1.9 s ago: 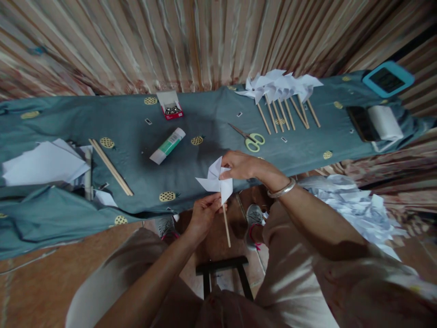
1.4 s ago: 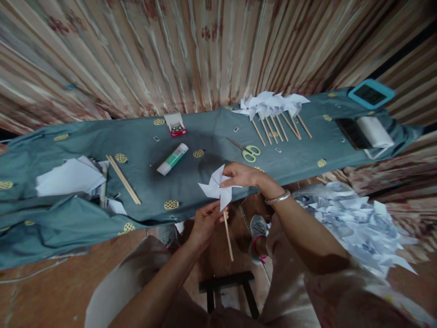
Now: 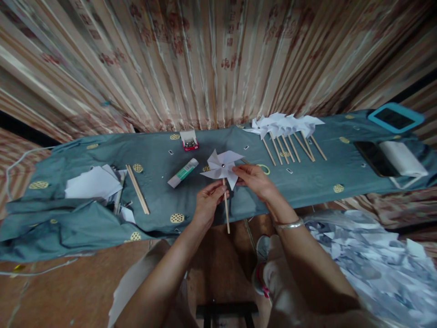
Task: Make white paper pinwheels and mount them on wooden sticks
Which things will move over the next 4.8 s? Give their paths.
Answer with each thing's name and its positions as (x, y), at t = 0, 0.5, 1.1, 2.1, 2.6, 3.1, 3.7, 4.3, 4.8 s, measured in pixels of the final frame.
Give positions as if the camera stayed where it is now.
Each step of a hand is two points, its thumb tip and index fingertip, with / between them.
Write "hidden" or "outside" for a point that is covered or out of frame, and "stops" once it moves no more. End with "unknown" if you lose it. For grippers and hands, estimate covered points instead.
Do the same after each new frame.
right hand: (228, 168)/(231, 177) (224, 170)/(227, 175) (226, 172)/(229, 179) (223, 173)/(226, 177) (228, 169)/(229, 175) (227, 169)/(227, 174) (249, 154)/(239, 163) (252, 152)/(244, 159) (250, 154)/(247, 163)

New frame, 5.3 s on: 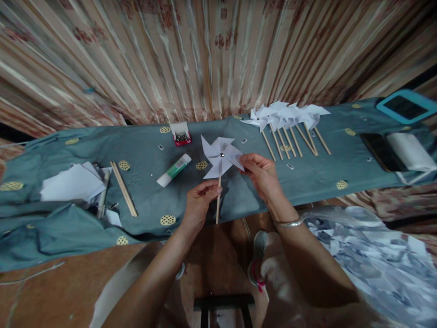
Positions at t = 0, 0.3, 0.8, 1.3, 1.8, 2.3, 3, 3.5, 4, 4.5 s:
right hand: (239, 159)/(241, 162) (233, 163)/(238, 169) (223, 169)/(230, 175) (219, 173)/(226, 179) (223, 172)/(225, 180) (252, 151)/(247, 163) (247, 151)/(240, 156) (245, 150)/(243, 161) (242, 154)/(241, 161) (232, 162)/(236, 173)

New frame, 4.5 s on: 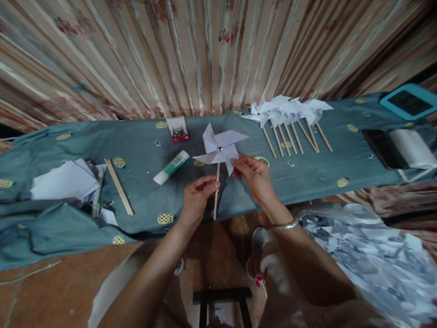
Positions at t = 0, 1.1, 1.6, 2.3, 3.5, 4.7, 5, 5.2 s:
white paper pinwheel on wooden stick: (220, 154) (219, 154) (224, 157) (221, 154) (222, 147) (258, 111) (252, 114) (251, 116)
left hand: (222, 183)/(216, 178) (222, 183)/(216, 178) (225, 186)/(219, 181) (223, 183)/(218, 179) (227, 177)/(219, 173) (212, 184)/(207, 177) stops
right hand: (231, 160)/(235, 170) (225, 165)/(227, 174) (245, 152)/(247, 155) (239, 159)/(243, 164) (220, 176)/(226, 180) (268, 148)/(271, 149) (263, 146)/(269, 146) (261, 145)/(268, 143)

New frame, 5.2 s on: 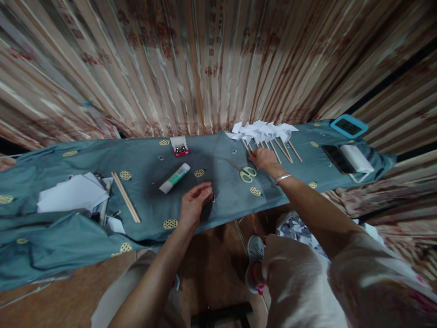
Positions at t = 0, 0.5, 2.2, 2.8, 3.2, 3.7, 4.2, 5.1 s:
white square paper sheet: (71, 194) (71, 194) (71, 194) (71, 194) (71, 195) (72, 194) (71, 194) (206, 191)
left hand: (214, 188)/(210, 185) (214, 189)/(210, 186) (90, 265)/(90, 275) (97, 204)/(93, 197) (89, 202)/(93, 198) (82, 203)/(81, 200) (83, 200)/(84, 197) (210, 206)/(212, 204)
right hand: (249, 158)/(254, 156) (250, 157)/(255, 153) (207, 197)/(204, 187) (207, 197)/(205, 187) (207, 197)/(205, 187) (207, 197)/(204, 187) (207, 197)/(205, 187) (223, 186)/(216, 179)

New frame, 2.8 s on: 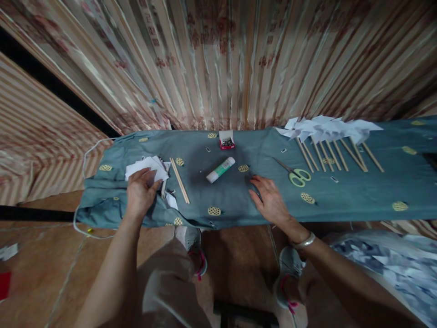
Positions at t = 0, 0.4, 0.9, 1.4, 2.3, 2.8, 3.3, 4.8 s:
white square paper sheet: (145, 169) (144, 170) (144, 169) (144, 169) (254, 185) (257, 183) stops
left hand: (160, 179)/(157, 174) (156, 177)/(157, 175) (150, 177)/(149, 175) (152, 174)/(152, 172) (254, 200)/(256, 200) (252, 206)/(255, 201) (248, 205)/(251, 200) (253, 210)/(258, 201)
right hand: (250, 191)/(248, 181) (251, 191)/(249, 181) (251, 191)/(248, 181) (251, 191)/(248, 181) (270, 182)/(263, 174) (258, 197)/(252, 193) (254, 199)/(251, 193) (263, 202)/(258, 191)

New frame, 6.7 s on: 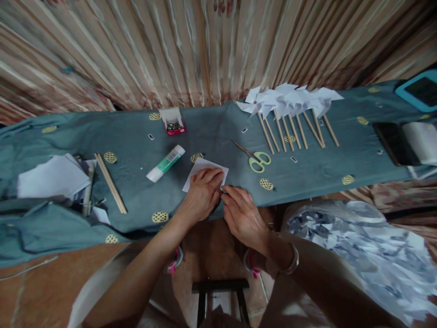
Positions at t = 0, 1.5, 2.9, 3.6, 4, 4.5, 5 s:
left hand: (219, 189)/(225, 175) (202, 193)/(206, 191) (219, 216)/(215, 190) stops
right hand: (226, 206)/(218, 197) (221, 187)/(219, 189) (215, 174)/(214, 177) (216, 183)/(216, 172) (213, 184)/(215, 172) (216, 184)/(215, 172) (225, 183)/(221, 172)

